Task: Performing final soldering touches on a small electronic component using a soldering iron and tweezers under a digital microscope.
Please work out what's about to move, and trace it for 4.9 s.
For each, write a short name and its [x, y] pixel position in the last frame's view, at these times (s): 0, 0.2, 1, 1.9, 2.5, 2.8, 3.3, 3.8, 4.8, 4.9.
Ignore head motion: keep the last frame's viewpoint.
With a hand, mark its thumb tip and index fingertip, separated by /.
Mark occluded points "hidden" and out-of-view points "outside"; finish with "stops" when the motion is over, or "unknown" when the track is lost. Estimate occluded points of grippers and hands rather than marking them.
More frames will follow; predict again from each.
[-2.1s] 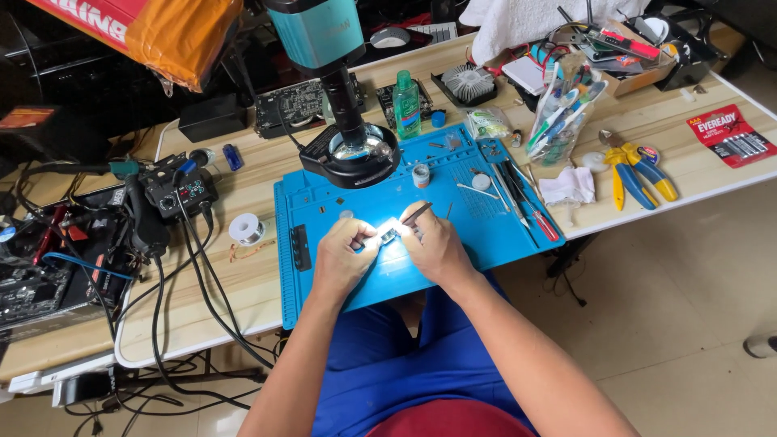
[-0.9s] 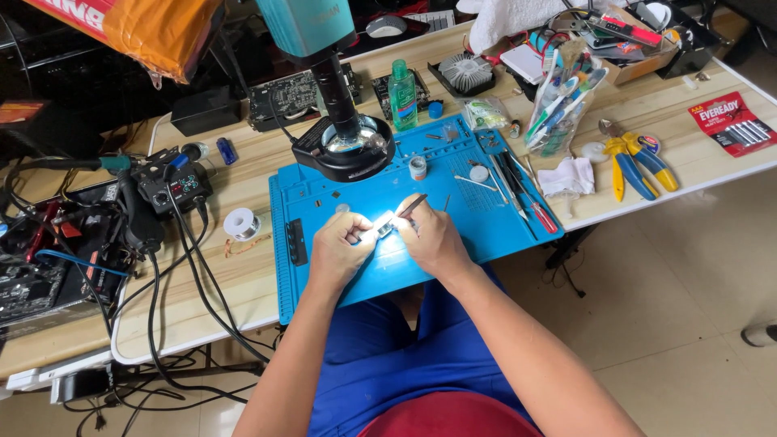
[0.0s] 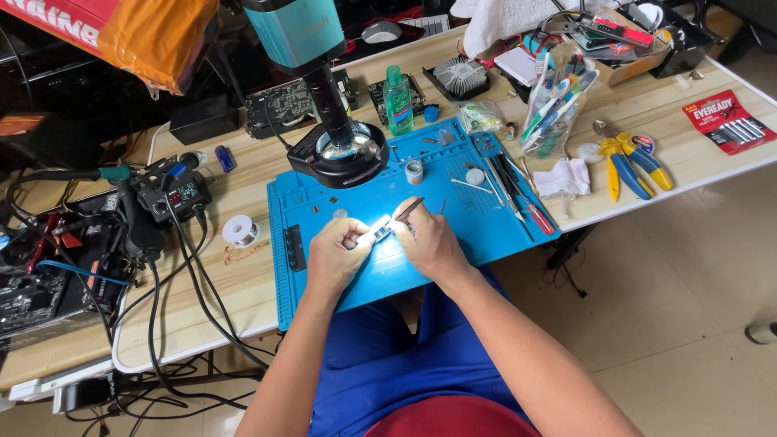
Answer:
thin black precision hand tool: [407, 211] [406, 211] [408, 210] [408, 209] [410, 208] [411, 209] [410, 209] [417, 209] stops
left hand: [370, 239]/[367, 231] [370, 240]/[366, 233] [371, 239]/[367, 232] [372, 239]/[368, 232] [371, 239]/[367, 232] [371, 240]/[368, 233] [370, 238]/[367, 231] [372, 241]/[359, 220] [384, 251]/[368, 234] [384, 249]/[369, 235]

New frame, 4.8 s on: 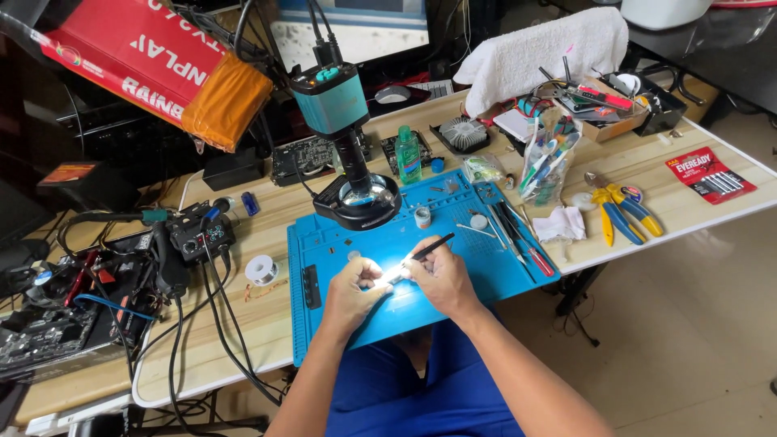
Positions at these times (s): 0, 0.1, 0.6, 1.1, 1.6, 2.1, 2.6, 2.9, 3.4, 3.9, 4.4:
right hand: [406, 261]/[413, 256] [405, 261]/[411, 256] [405, 261]/[411, 257] [402, 264]/[408, 256] [406, 266]/[409, 257] [416, 247]/[421, 244] [406, 254]/[406, 247] stops

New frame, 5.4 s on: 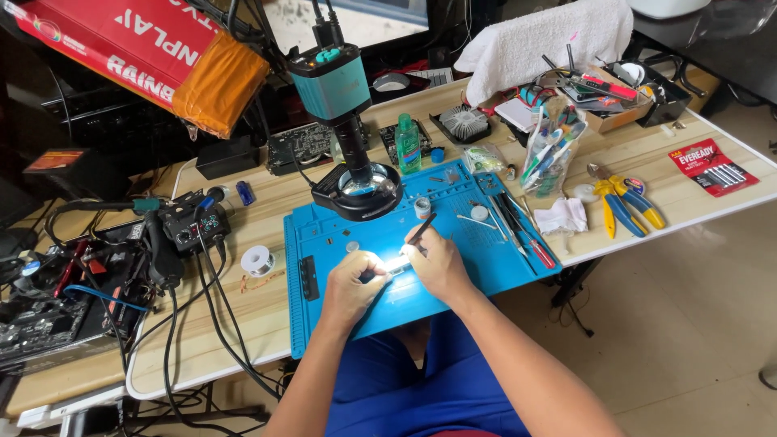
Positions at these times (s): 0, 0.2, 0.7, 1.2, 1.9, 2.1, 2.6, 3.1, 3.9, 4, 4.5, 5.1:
thin black precision hand tool: [418, 234] [421, 233] [427, 236] [416, 245] [411, 248] [411, 247] [413, 246] [413, 246] [418, 244] [423, 240] [444, 230] [439, 232]
right hand: [410, 247]/[407, 243] [412, 247]/[407, 240] [409, 245]/[414, 241] [405, 256]/[405, 251] [408, 258]/[405, 256] [409, 259]/[406, 255] [407, 256]/[406, 254] [407, 256]/[407, 254] [409, 255]/[407, 250] [414, 253]/[412, 246] [416, 238]/[421, 237] [414, 242]/[418, 240]

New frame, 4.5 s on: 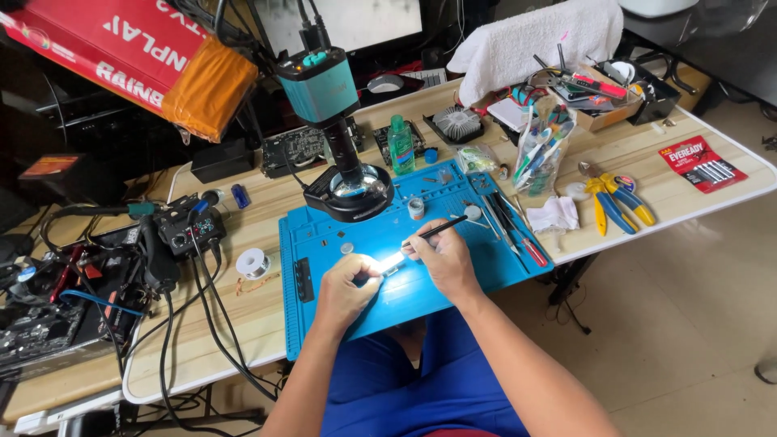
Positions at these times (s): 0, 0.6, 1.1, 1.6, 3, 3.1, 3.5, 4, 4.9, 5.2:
small silver metal component: [390, 263] [391, 263] [390, 262] [386, 261] [385, 259] [383, 258] [375, 258] [374, 262] stops
thin black precision hand tool: [437, 229] [432, 232] [428, 234] [426, 235] [424, 234] [437, 228] [422, 227] [406, 226] stops
left hand: [379, 276]/[378, 275] [380, 277]/[379, 277] [381, 277]/[378, 275] [377, 272]/[373, 269] [375, 271]/[372, 268] [374, 267]/[368, 260] [360, 256]/[367, 254] [360, 261]/[367, 258] [322, 253]/[327, 243] [299, 226]/[295, 217]
right hand: [409, 238]/[415, 237] [407, 242]/[411, 239] [407, 245]/[411, 241] [406, 245]/[410, 241] [404, 247]/[409, 241] [414, 235]/[417, 229] [421, 244]/[421, 206] [387, 264]/[383, 257] [390, 262]/[390, 262] [394, 263]/[396, 265]

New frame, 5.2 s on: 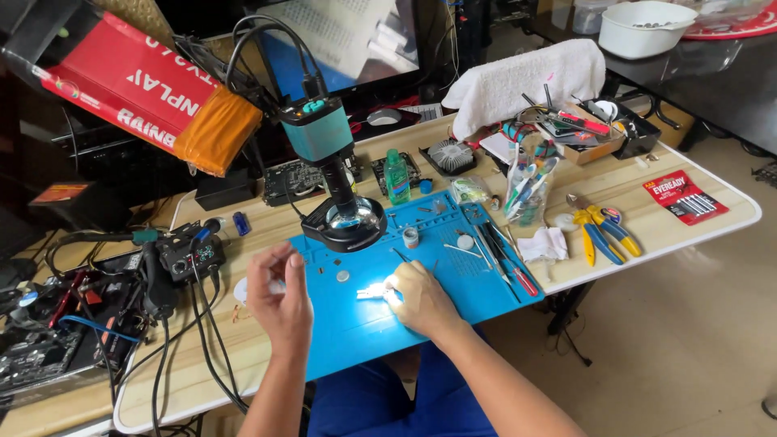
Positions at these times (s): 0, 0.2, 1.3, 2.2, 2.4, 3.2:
left hand: [297, 256]/[293, 248] [331, 225]/[308, 201] [356, 205]/[336, 193] stops

